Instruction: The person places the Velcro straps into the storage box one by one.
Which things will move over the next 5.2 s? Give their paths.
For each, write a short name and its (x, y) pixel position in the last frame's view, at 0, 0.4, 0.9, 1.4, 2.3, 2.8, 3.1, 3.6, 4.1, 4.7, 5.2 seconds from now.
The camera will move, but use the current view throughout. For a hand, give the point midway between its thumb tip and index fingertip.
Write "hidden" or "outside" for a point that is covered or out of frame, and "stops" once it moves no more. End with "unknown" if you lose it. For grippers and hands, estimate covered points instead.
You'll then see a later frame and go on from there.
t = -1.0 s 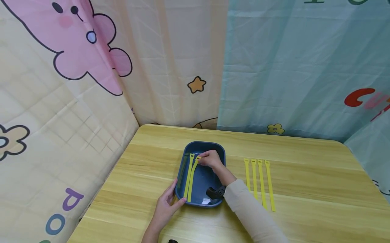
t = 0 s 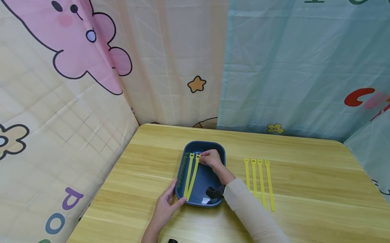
right hand: (198, 157) (198, 157) (197, 158) (199, 153) (217, 147) (228, 148) (231, 149) (236, 150) (242, 150) (247, 153) (248, 156)

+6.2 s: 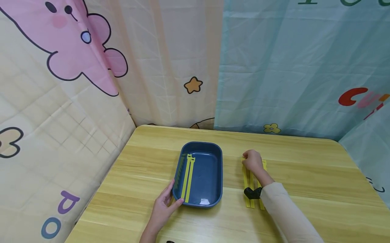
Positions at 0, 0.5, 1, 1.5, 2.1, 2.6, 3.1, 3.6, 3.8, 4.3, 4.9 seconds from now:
right hand: (242, 159) (242, 160) (242, 160) (242, 157) (243, 156) (243, 154) (245, 154) (246, 154) (247, 154) (251, 154) (253, 155)

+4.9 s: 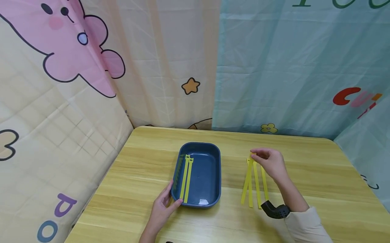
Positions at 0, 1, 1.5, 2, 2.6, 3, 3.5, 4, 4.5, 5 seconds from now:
yellow Velcro strap: (247, 179) (249, 174) (246, 167) (241, 162) (228, 164) (215, 171) (204, 179) (200, 184) (198, 184) (198, 179)
right hand: (251, 154) (252, 153) (252, 147) (250, 142) (236, 144) (221, 151) (208, 159) (201, 167) (200, 166) (202, 157)

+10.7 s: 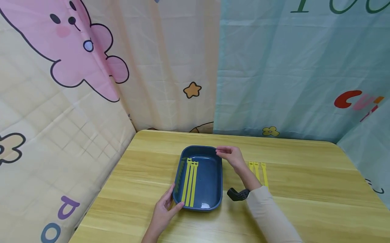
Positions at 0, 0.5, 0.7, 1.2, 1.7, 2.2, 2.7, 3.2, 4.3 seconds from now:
yellow Velcro strap: (251, 168) (251, 168) (251, 168) (251, 168) (251, 168) (251, 168) (251, 168) (249, 185) (248, 184)
right hand: (216, 151) (226, 152) (230, 153) (238, 155) (252, 154) (254, 157) (253, 161) (249, 163) (249, 160)

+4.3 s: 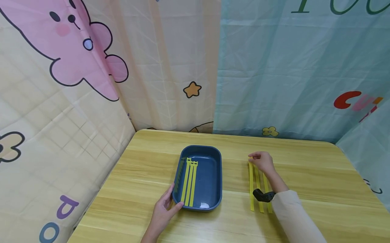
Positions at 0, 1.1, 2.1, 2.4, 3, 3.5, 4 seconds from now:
yellow Velcro strap: (251, 184) (253, 184) (256, 182) (256, 181) (254, 175) (250, 167) (242, 161)
right hand: (249, 160) (254, 157) (259, 155) (259, 154) (259, 150) (256, 143) (249, 137)

